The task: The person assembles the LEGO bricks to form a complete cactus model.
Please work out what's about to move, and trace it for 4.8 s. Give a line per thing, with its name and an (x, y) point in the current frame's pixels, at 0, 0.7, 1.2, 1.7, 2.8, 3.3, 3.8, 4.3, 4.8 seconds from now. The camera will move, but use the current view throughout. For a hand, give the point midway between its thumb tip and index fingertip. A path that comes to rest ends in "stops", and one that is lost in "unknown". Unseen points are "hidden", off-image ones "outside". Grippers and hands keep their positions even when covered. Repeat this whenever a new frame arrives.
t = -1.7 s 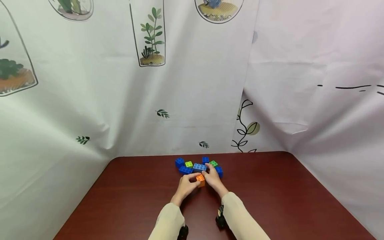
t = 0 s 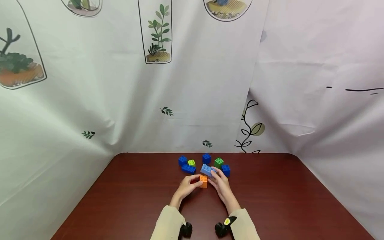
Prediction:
right hand: (211, 171) (213, 173) (211, 171) (207, 172) (204, 174) stops

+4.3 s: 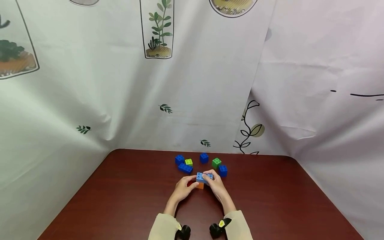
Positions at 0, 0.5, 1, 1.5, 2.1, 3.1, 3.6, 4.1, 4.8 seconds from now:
lime green square brick: (189, 162) (189, 162) (189, 162) (189, 162) (188, 161) (188, 158) (195, 168) (197, 170) (199, 173)
left hand: (195, 181) (194, 182) (195, 182) (190, 176) (188, 161) (187, 159) (195, 169) (197, 171) (199, 174)

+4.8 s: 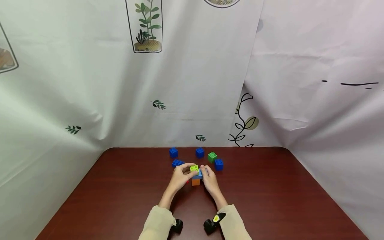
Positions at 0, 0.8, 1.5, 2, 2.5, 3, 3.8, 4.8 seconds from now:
left hand: (194, 170) (196, 172) (196, 173) (196, 175) (197, 174) (185, 172) (172, 168) (175, 166)

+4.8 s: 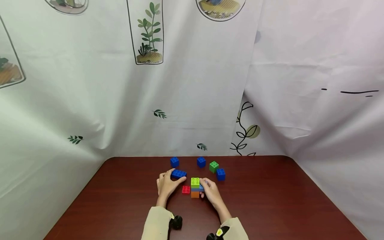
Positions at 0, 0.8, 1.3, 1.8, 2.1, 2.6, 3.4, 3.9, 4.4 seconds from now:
long dark blue brick: (179, 174) (166, 179) (172, 178) (183, 179) (187, 179) (190, 181) stops
left hand: (176, 175) (168, 179) (175, 179) (187, 178) (190, 181) (193, 182) stops

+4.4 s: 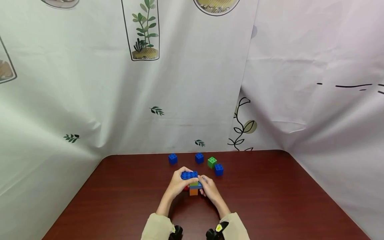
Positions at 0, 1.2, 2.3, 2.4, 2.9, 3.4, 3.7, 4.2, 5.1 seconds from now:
left hand: (192, 178) (192, 178) (192, 179) (193, 179) (192, 178) (192, 178) (191, 178) (188, 181) (173, 177)

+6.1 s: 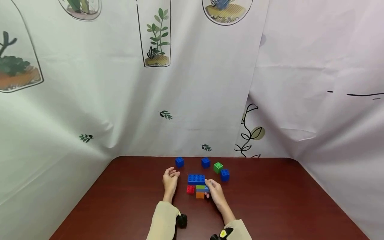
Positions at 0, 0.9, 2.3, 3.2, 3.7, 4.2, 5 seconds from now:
dark blue square brick: (179, 162) (179, 162) (169, 173) (181, 170) (187, 171) stops
left hand: (173, 172) (173, 163) (164, 172) (179, 169) (184, 174) stops

